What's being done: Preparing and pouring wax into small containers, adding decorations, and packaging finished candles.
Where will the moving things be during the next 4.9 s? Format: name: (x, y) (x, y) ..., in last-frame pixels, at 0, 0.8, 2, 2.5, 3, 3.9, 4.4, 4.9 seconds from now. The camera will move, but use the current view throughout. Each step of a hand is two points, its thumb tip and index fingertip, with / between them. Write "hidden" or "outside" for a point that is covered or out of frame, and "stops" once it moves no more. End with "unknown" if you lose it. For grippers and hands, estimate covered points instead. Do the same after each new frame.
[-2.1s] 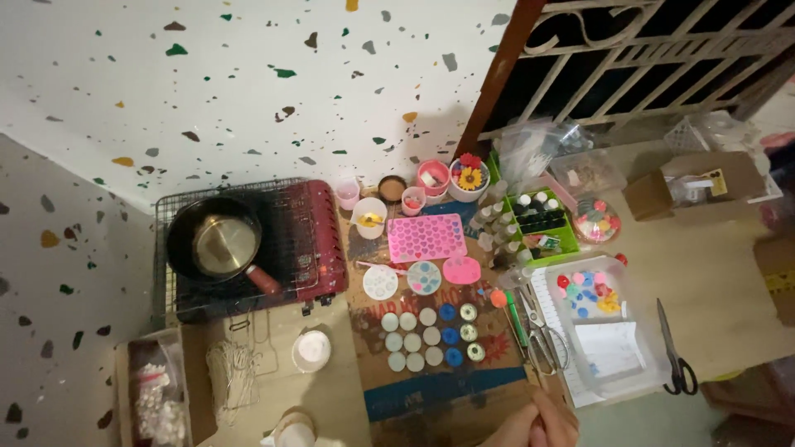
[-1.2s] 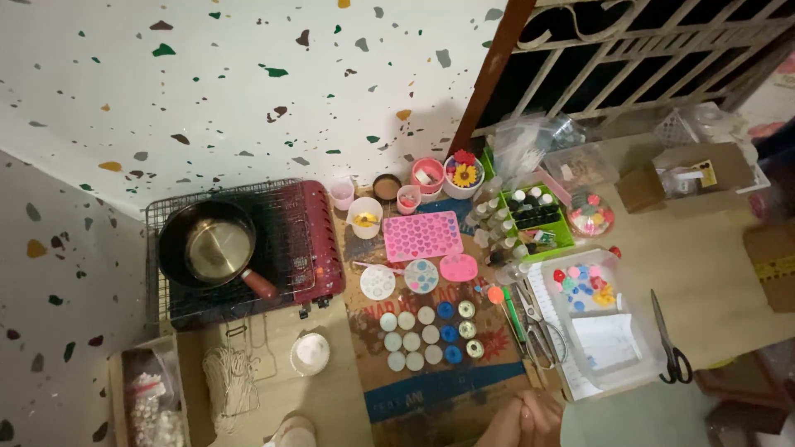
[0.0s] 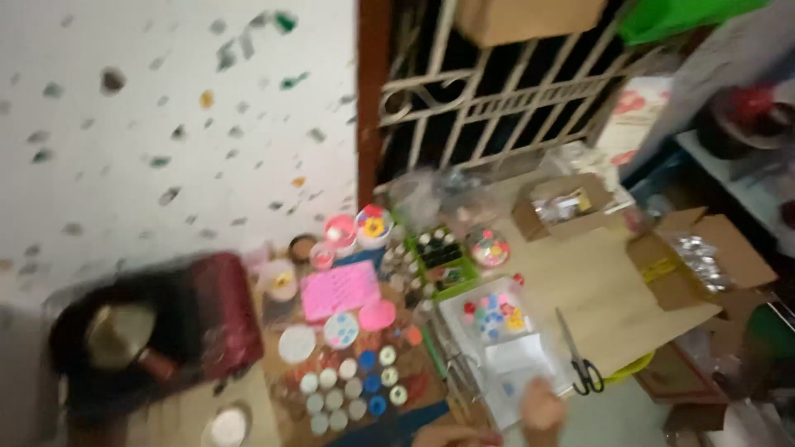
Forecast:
black-handled scissors: (578, 358) (578, 358) (504, 308) (514, 307) stops
blue and white tealight in clear bag: hidden hidden hidden hidden hidden (654, 246) (530, 329) (503, 374)
yellow thank-you header card: hidden hidden hidden (555, 210) (566, 226) (660, 215) (518, 301) (488, 353)
blue star packet with yellow card: hidden hidden hidden hidden (621, 189) (621, 189) (539, 216) (503, 316)
left hand: outside/(488, 443) (638, 418)/(646, 403) (494, 359)/(486, 359) unknown
right hand: (542, 379)/(545, 381) (606, 399)/(597, 401) (511, 337)/(505, 319) (554, 243)/(551, 235) (565, 229)/(563, 228) (681, 259)/(683, 250) (540, 223)/(539, 223) (513, 314)/(505, 312)

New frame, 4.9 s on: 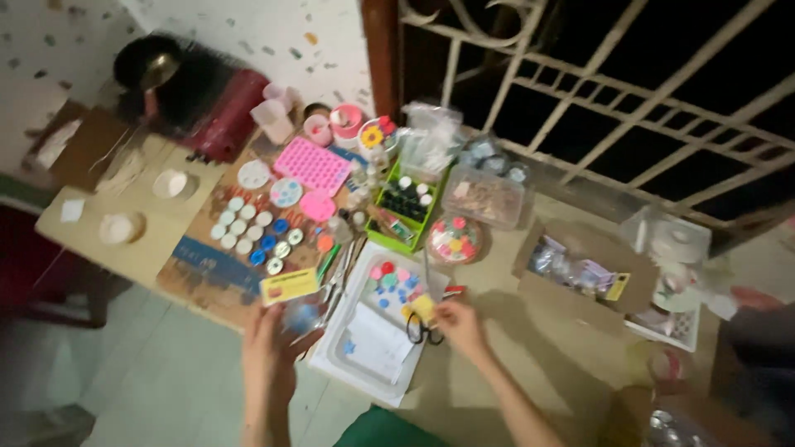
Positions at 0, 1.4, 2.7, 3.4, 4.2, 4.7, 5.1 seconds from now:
small red stapler: (453, 292) (453, 292) (480, 312) outside outside outside outside
blue and white tealight in clear bag: (299, 318) (511, 402) (400, 318) (566, 428) hidden hidden hidden
yellow thank-you header card: (289, 286) (547, 374) (391, 290) (571, 391) outside outside outside
blue star packet with yellow card: (422, 309) (374, 365) stops
small white label sticker: hidden hidden (400, 321) (566, 431) hidden hidden hidden
left hand: (277, 311)/(281, 296) (491, 357)/(517, 355) (388, 299)/(382, 302) (550, 389)/(543, 361) outside/(594, 406) outside/(599, 411) outside/(593, 431)
right hand: (439, 319)/(434, 311) (543, 407)/(563, 385) (482, 315)/(482, 305) outside/(610, 421) outside outside outside

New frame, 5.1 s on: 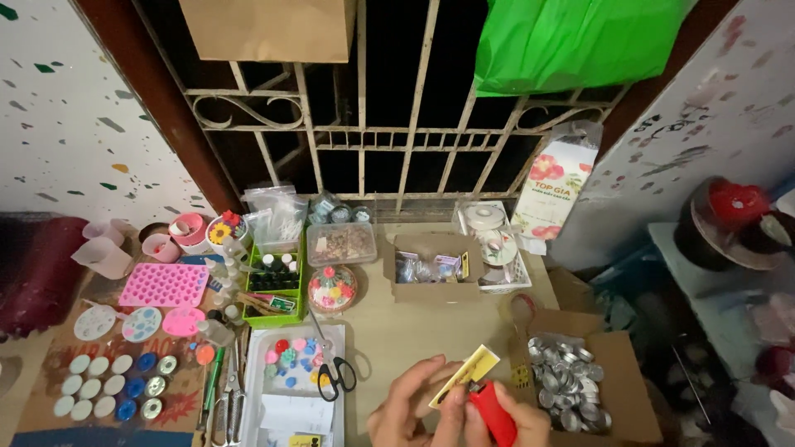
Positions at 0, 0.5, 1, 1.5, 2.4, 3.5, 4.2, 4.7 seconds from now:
small red stapler: (492, 412) (485, 391) (528, 388) (487, 387) (487, 400) (505, 407) stops
yellow thank-you header card: (465, 376) (449, 372) (448, 359) (449, 378) (456, 369) (473, 375) (477, 379) (480, 380)
left hand: (458, 393)/(436, 362) (447, 395)/(417, 348) (442, 374)/(431, 335) (446, 379)/(447, 368) (450, 372)/(440, 334) (464, 381)/(451, 335) (469, 382)/(450, 331) (472, 380)/(452, 331)
right hand: (472, 413)/(495, 393) (483, 399)/(481, 385) (507, 390)/(511, 363) (468, 403)/(464, 373) (475, 405)/(475, 376) (489, 414)/(494, 382) (503, 412)/(501, 388) (507, 414)/(500, 389)

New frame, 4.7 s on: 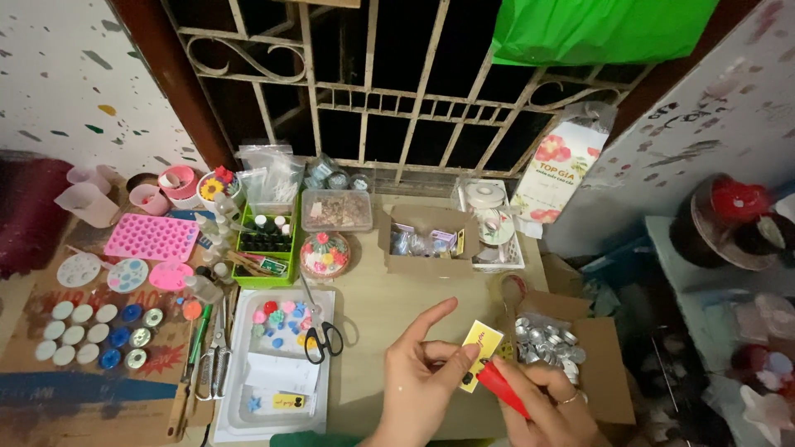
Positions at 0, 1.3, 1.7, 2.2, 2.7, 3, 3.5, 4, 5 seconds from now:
small red stapler: (502, 387) (490, 383) (484, 390) (583, 362) (460, 399) (462, 367) (462, 363) (461, 359) (461, 353)
blue and white tealight in clear bag: hidden hidden hidden (493, 377) (473, 345) (463, 328) (438, 317) (445, 307) (439, 320)
yellow thank-you header card: (478, 355) (478, 355) (476, 364) (474, 358) (453, 339) (443, 338) (430, 340) (435, 335) (433, 344)
left hand: (470, 355)/(453, 305) (469, 354)/(454, 309) (467, 360)/(455, 313) (463, 358)/(475, 331) (458, 355)/(452, 357) (408, 330)/(424, 332) (422, 348)/(429, 350) (427, 353)/(428, 349) (427, 345)/(434, 340)
right hand: (501, 390)/(498, 365) (506, 384)/(492, 374) (508, 382)/(484, 382) (567, 371)/(572, 343) (451, 413)/(447, 389) (465, 360)/(463, 354) (468, 368)/(460, 345) (467, 365)/(462, 341) (449, 365)/(449, 345)

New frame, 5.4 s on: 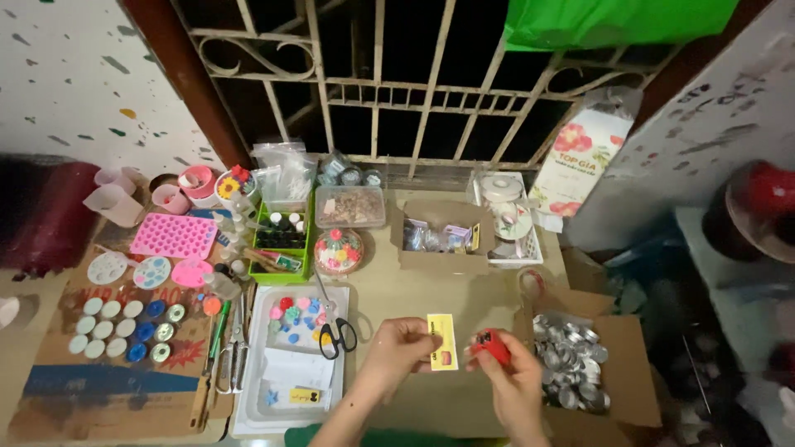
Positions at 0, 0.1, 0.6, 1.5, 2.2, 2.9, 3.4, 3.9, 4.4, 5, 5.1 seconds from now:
small red stapler: (492, 349) (493, 353) (477, 366) (388, 337) (394, 334) (432, 320) (431, 336) (452, 327) (457, 375) (476, 366) (480, 379)
blue and white tealight in clear bag: (452, 325) (452, 326) hidden hidden (372, 371) (392, 338) (388, 353) (394, 339) (418, 322) (418, 324) (418, 330)
yellow thank-you header card: (442, 341) (439, 339) (441, 342) (296, 342) (350, 361) (297, 373) (292, 385) (282, 405) stops
left hand: (434, 345)/(437, 347) (435, 343)/(436, 346) (445, 355)/(438, 358) (300, 352)/(298, 348) (344, 372)/(349, 366) (306, 376)/(296, 384) (310, 402)/(299, 398) (371, 333)/(380, 322) (352, 317)/(399, 335) (394, 341)/(397, 322) (394, 343)/(393, 335)
right hand: (483, 359)/(482, 339) (482, 357)/(476, 340) (453, 354)/(468, 354) (377, 345)/(382, 340) (378, 358)/(370, 345) (414, 324)/(411, 325) (413, 338)/(408, 339) (426, 328)/(428, 334) (430, 355)/(432, 345) (470, 363)/(478, 368) (479, 384)/(480, 388)

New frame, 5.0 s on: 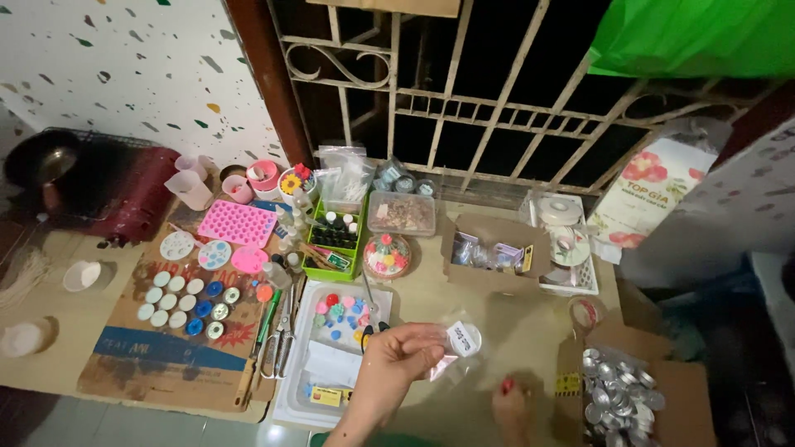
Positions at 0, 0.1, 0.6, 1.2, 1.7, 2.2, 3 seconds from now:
small red stapler: (507, 386) (509, 400) hidden hidden hidden hidden (511, 414)
blue and white tealight in clear bag: (463, 339) (463, 345) (462, 370) (460, 376) (457, 387) (445, 364) (442, 356)
small white label sticker: (463, 338) (464, 343) (466, 374) (462, 382) (461, 396) (474, 406) (490, 365)
left hand: (438, 353)/(442, 334) (438, 354)/(438, 346) (440, 364)/(448, 366) (444, 357)/(450, 364) (440, 355)/(453, 364) (426, 321)/(435, 334) (418, 309)/(423, 328)
right hand: (501, 383)/(508, 388) (508, 406)/(508, 410) (477, 363)/(476, 328) (460, 362)/(460, 351) (462, 364)/(461, 358) (496, 415)/(503, 422) (500, 378)/(502, 367)

